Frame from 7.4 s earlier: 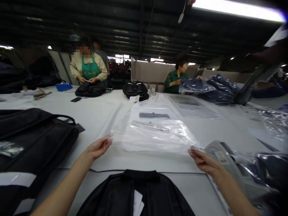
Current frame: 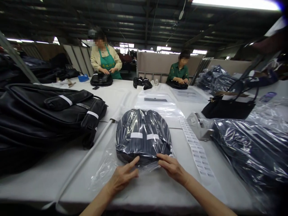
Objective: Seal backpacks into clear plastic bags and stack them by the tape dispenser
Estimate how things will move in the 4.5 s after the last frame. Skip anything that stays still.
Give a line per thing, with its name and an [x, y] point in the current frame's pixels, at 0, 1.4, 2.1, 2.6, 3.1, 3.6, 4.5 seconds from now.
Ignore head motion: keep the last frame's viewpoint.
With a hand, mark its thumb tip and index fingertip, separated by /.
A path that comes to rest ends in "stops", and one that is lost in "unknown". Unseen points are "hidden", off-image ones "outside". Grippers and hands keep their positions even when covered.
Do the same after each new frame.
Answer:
left hand: [135, 173]/[136, 174] [134, 155]/[137, 156] [134, 152]/[140, 145] [137, 153]/[153, 149] [137, 154]/[153, 150] [135, 155]/[138, 150] [98, 151]/[103, 156]
right hand: [163, 165]/[159, 165] [162, 154]/[160, 158] [158, 147]/[162, 154] [173, 179]/[172, 144] [182, 140]/[185, 135] [135, 162]/[135, 153] [138, 151]/[139, 155]

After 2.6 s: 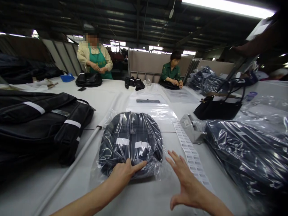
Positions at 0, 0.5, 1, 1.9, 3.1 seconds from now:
left hand: [127, 168]/[145, 162] [127, 169]/[145, 162] [124, 172]/[127, 165] [77, 173]/[83, 178] [132, 186]/[140, 167]
right hand: [168, 200]/[166, 156] [177, 152]/[179, 145] [124, 183]/[125, 170] [128, 167]/[129, 171] [141, 141]/[139, 142]

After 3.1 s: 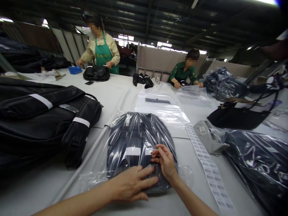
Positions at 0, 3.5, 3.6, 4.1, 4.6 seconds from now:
left hand: [147, 205]/[156, 181] [143, 193]/[159, 176] [143, 192]/[159, 177] stops
right hand: [158, 150]/[154, 149] [213, 160]/[220, 166] [212, 160]/[214, 163] [165, 168]/[161, 177] [156, 167]/[161, 157]

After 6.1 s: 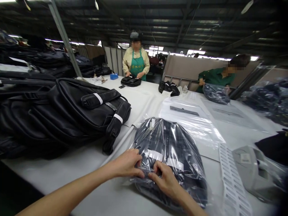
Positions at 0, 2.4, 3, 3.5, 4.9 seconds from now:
clear plastic bag: [167, 162] hidden [163, 160] [164, 162] [163, 158]
black backpack: [168, 161] hidden [164, 159] [165, 162] [163, 158]
right hand: [151, 174]/[156, 174] outside [276, 202]/[286, 208] unknown

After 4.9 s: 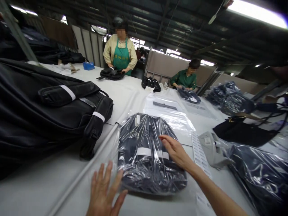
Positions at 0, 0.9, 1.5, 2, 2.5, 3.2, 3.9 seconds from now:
clear plastic bag: [151, 154] [151, 156] [152, 159] [155, 158] [152, 157] [155, 179] [148, 181]
black backpack: [151, 154] [152, 155] [153, 158] [155, 157] [153, 156] [155, 177] [147, 179]
left hand: [120, 187]/[125, 171] [128, 145]/[127, 149] [127, 147]/[122, 145] [150, 174]/[146, 175] [129, 153]/[128, 152] outside/[217, 193] outside/[171, 189]
right hand: [162, 143]/[157, 140] [181, 155]/[179, 151] [194, 156]/[190, 150] [162, 175]/[161, 175] [176, 158]/[176, 151] [211, 172]/[189, 165] [219, 182]/[212, 177]

